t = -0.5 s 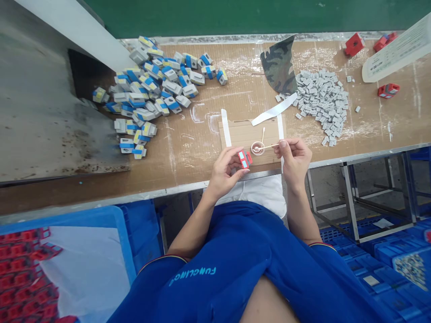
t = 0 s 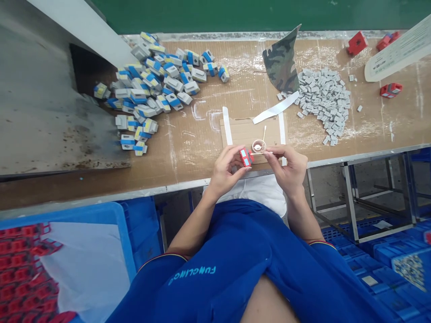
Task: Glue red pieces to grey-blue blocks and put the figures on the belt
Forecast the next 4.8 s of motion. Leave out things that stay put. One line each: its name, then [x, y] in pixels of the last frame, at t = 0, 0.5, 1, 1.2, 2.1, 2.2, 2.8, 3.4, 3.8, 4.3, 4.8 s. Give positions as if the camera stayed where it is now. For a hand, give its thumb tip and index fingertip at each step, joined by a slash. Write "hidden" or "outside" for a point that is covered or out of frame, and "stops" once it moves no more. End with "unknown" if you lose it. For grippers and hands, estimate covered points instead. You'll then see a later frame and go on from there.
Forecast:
red toy piece: [245, 158] [245, 158] [245, 159] [245, 158] [242, 158] [243, 158] [241, 159] [240, 160] [242, 162] [246, 165] [247, 168]
cotton swab: [261, 154] [260, 156] [261, 156] [262, 155] [264, 145] [264, 144] [264, 148] stops
small flat grey piece: hidden hidden hidden hidden hidden hidden hidden hidden hidden [277, 168] [254, 167]
left hand: [251, 170]/[247, 148] [251, 170]/[247, 147] [251, 170]/[247, 148] [251, 170]/[247, 147] [247, 170]/[245, 147] [246, 170]/[244, 147] [245, 172]/[241, 149] [245, 172]/[241, 149] [247, 175]/[242, 151] [250, 180]/[248, 155] [251, 183]/[250, 157]
right hand: [265, 153]/[262, 155] [259, 156]/[257, 158] [262, 158]/[260, 159] [262, 157]/[260, 157] [264, 144]/[261, 145] [264, 145]/[261, 140] [297, 117]/[295, 116] [290, 115]/[284, 111] [289, 112]/[281, 112] [275, 167]/[277, 164] [253, 166]/[255, 166]

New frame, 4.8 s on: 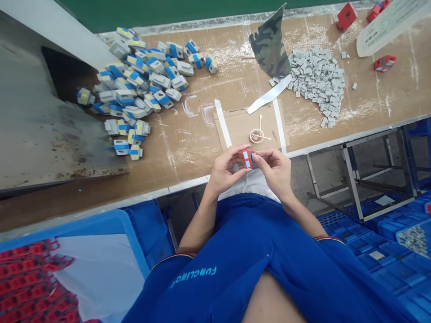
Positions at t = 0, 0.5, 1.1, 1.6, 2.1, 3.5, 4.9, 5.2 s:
right hand: [252, 155]/[254, 156] [250, 153]/[250, 157] [249, 161]/[250, 161] [247, 167]/[252, 170] [246, 164]/[252, 169] [253, 166]/[256, 170] stops

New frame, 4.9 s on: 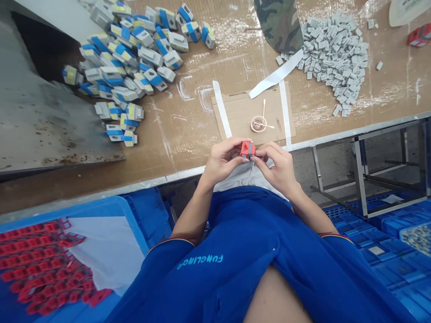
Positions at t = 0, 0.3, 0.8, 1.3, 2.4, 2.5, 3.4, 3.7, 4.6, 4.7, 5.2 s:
red toy piece: [248, 150] [249, 149] [249, 149] [247, 146] [247, 151] [246, 153] [244, 155] [242, 153] [246, 155] [246, 155] [246, 159]
left hand: [251, 162]/[252, 142] [251, 161]/[252, 143] [251, 160]/[251, 143] [249, 158]/[250, 139] [250, 163]/[252, 143] [250, 164]/[253, 146] [249, 165]/[249, 147] [247, 163]/[248, 145] [249, 164]/[252, 147] [249, 165]/[252, 147] [249, 169]/[253, 151]
right hand: [252, 157]/[252, 161] [253, 157]/[254, 163] [251, 157]/[256, 164] [251, 157]/[252, 160] [251, 157]/[254, 164] [250, 160]/[256, 167] [251, 162]/[248, 165] [251, 162]/[246, 165] [253, 162]/[252, 170] [253, 162]/[253, 171] [254, 164]/[257, 175]

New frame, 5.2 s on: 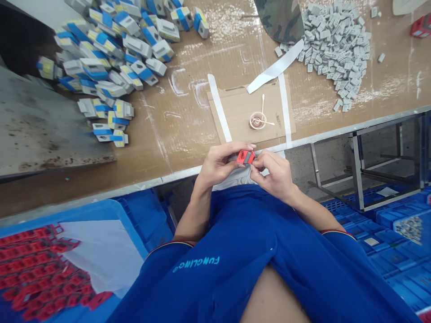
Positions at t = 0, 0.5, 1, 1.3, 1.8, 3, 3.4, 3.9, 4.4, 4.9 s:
red toy piece: [246, 158] [248, 153] [247, 150] [246, 146] [245, 148] [253, 192] [247, 166] [239, 141] [234, 135] [238, 140]
small flat grey piece: hidden hidden hidden hidden hidden [253, 183] [250, 159] [244, 139] [240, 131] [245, 135]
left hand: [249, 168]/[253, 149] [251, 168]/[251, 145] [251, 166]/[250, 144] [249, 161]/[249, 139] [248, 161]/[248, 142] [253, 202]/[251, 176] [257, 180]/[237, 150] [247, 153]/[238, 131] [244, 148]/[235, 125] [247, 152]/[240, 128]
right hand: [254, 163]/[257, 174] [253, 160]/[258, 168] [251, 158]/[254, 165] [251, 154]/[251, 158] [249, 156]/[254, 161] [256, 197]/[259, 195] [252, 176]/[256, 166] [259, 155]/[262, 145] [264, 126]/[260, 123] [268, 113]/[264, 114]

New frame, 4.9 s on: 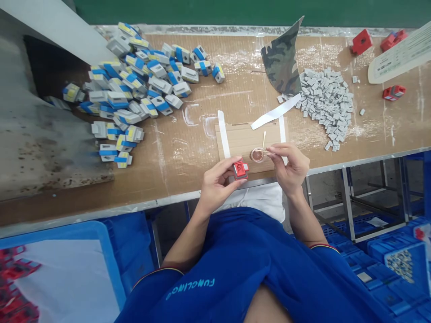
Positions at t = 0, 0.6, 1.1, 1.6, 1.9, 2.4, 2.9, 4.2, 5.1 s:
cotton swab: [265, 153] [269, 153] [268, 164] [259, 168] [258, 168] [253, 167] [255, 168] [258, 173] [258, 175]
right hand: [269, 153]/[266, 153] [280, 150]/[281, 152] [275, 164]/[279, 163] [260, 169]/[262, 169] [260, 169]/[261, 169] [255, 168]/[256, 169] [256, 170]/[257, 172] [256, 175]/[255, 178] [257, 177]/[255, 181]

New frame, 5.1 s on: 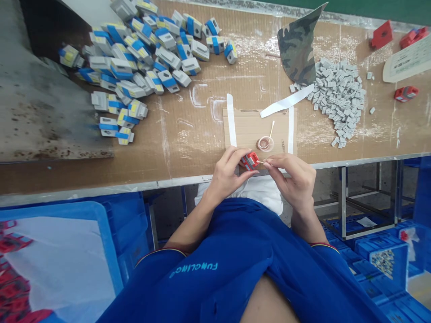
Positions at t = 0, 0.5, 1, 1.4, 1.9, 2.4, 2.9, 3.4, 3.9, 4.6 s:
red toy piece: [251, 161] [250, 161] [251, 161] [250, 161] [250, 161] [246, 160] [243, 162] [243, 168] [155, 167] [154, 166]
cotton swab: [265, 163] [266, 163] [265, 164] [264, 163] [262, 160] [277, 148] [274, 144] stops
small flat grey piece: hidden hidden hidden hidden hidden [252, 158] [249, 158] [246, 162] [155, 158] hidden
left hand: [258, 171]/[252, 152] [258, 171]/[253, 153] [258, 171]/[253, 152] [257, 172]/[253, 153] [257, 172]/[253, 152] [253, 173]/[249, 151] [253, 175]/[246, 150] [247, 182]/[240, 154] [157, 177]/[158, 155] [152, 184]/[155, 152]
right hand: [264, 165]/[261, 169] [265, 164]/[263, 169] [263, 165]/[263, 170] [262, 165]/[262, 169] [261, 160]/[261, 163] [285, 148]/[285, 148] [279, 164]/[294, 143] [247, 177]/[247, 160] [168, 153]/[162, 129] [182, 151]/[190, 125]

